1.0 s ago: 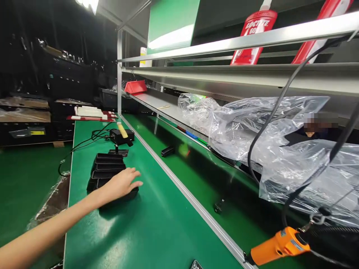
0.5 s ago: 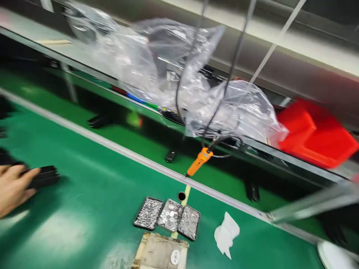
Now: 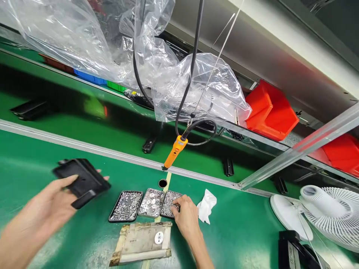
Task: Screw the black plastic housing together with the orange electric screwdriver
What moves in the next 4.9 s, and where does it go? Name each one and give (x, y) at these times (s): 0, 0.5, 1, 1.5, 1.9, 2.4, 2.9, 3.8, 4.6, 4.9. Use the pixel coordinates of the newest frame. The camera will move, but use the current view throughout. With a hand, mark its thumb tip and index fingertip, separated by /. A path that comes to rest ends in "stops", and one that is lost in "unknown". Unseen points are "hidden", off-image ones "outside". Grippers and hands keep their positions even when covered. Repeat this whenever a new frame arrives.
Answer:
black plastic housing: (82, 182) (111, 194) (112, 194) (112, 195) (113, 195) (128, 214) (158, 247) (165, 230) (157, 239) (157, 239)
left hand: (82, 178)/(91, 168) (103, 180)/(119, 175) (100, 179)/(119, 177) (101, 179)/(120, 177) (102, 181)/(121, 177) (128, 188)/(147, 189) (161, 230)/(175, 226) (151, 244)/(156, 216) (143, 253)/(151, 222) (145, 251)/(151, 222)
right hand: (175, 208)/(173, 205) (176, 204)/(173, 206) (166, 234)/(162, 241) (164, 236)/(159, 240) (165, 235)/(160, 241) (163, 223)/(156, 211) (158, 239)/(144, 239) (176, 238)/(182, 212) (177, 253)/(174, 227) (178, 250)/(173, 227)

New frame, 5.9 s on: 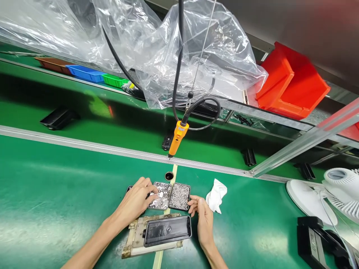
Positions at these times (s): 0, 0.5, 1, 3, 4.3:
orange electric screwdriver: (178, 138) (178, 138) (178, 138) (186, 156) (187, 181)
left hand: (158, 194)/(157, 197) (158, 199)/(154, 208) (153, 232)/(165, 227) unknown
right hand: (201, 199)/(190, 198) (196, 198)/(187, 198) (196, 199)/(187, 198) (179, 152)/(182, 144) (171, 174)/(170, 178)

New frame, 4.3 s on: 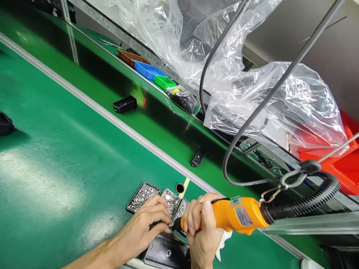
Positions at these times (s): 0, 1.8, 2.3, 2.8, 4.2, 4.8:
black plastic housing: (167, 253) hidden (175, 247) (173, 248) (168, 255) (169, 255)
orange electric screwdriver: (224, 216) (203, 176) (206, 175) (207, 175) (225, 246) (224, 265)
right hand: (206, 198)/(203, 201) (197, 165)/(198, 169) (200, 164)/(200, 169) (201, 165)/(201, 170) (202, 225)/(197, 228) (193, 240)/(191, 257)

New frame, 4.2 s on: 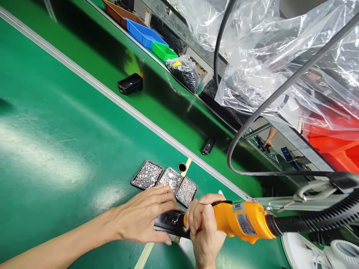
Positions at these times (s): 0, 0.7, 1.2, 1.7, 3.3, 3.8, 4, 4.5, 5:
orange electric screwdriver: (230, 220) (223, 234) (225, 239) (231, 237) hidden hidden hidden (262, 223) (240, 172)
left hand: (168, 247)/(180, 214) (168, 243)/(176, 214) (169, 243)/(176, 215) (169, 238)/(178, 214) (156, 227)/(178, 208) (161, 229)/(178, 209) (161, 233)/(177, 212) (159, 238)/(175, 209) (168, 230)/(179, 213)
right hand: (208, 202)/(204, 204) (200, 214)/(197, 227) (203, 217)/(197, 227) (205, 210)/(200, 219) unknown

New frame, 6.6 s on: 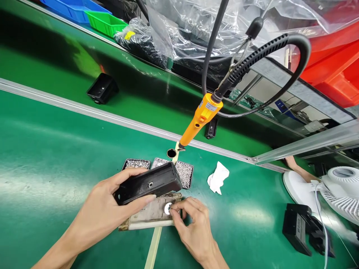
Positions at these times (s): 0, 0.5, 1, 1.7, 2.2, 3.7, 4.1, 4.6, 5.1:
black plastic housing: (149, 185) (149, 186) (153, 194) (169, 212) stops
orange electric screwdriver: (200, 120) (200, 120) (200, 120) (200, 120) (200, 120) (238, 195) (226, 202) (225, 209) (229, 212)
left hand: (151, 191)/(144, 173) (152, 192)/(147, 174) (156, 201)/(153, 180) (164, 216)/(173, 197) (167, 216)/(174, 193) (169, 219)/(171, 192) (170, 219)/(172, 193) (170, 221)/(174, 195) (174, 224)/(173, 200)
right hand: (175, 209)/(171, 213) (175, 209)/(171, 215) (187, 205)/(183, 201) (182, 225)/(185, 198) (181, 223)/(184, 197) (206, 183)/(199, 183) (192, 193)/(185, 192) (184, 198)/(180, 195) (176, 197)/(179, 212)

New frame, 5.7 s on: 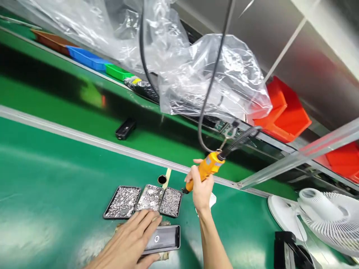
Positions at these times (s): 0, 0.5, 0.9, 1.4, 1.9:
black plastic housing: (159, 238) (149, 220) (141, 206) stops
orange electric screwdriver: (204, 171) (182, 148) stops
white wiping cloth: (211, 200) (204, 205) (171, 207) (138, 216) (171, 204)
right hand: (194, 165)/(195, 162) (208, 199)/(209, 194) (178, 207)/(178, 201) (140, 215)/(137, 214) (175, 198)/(173, 199)

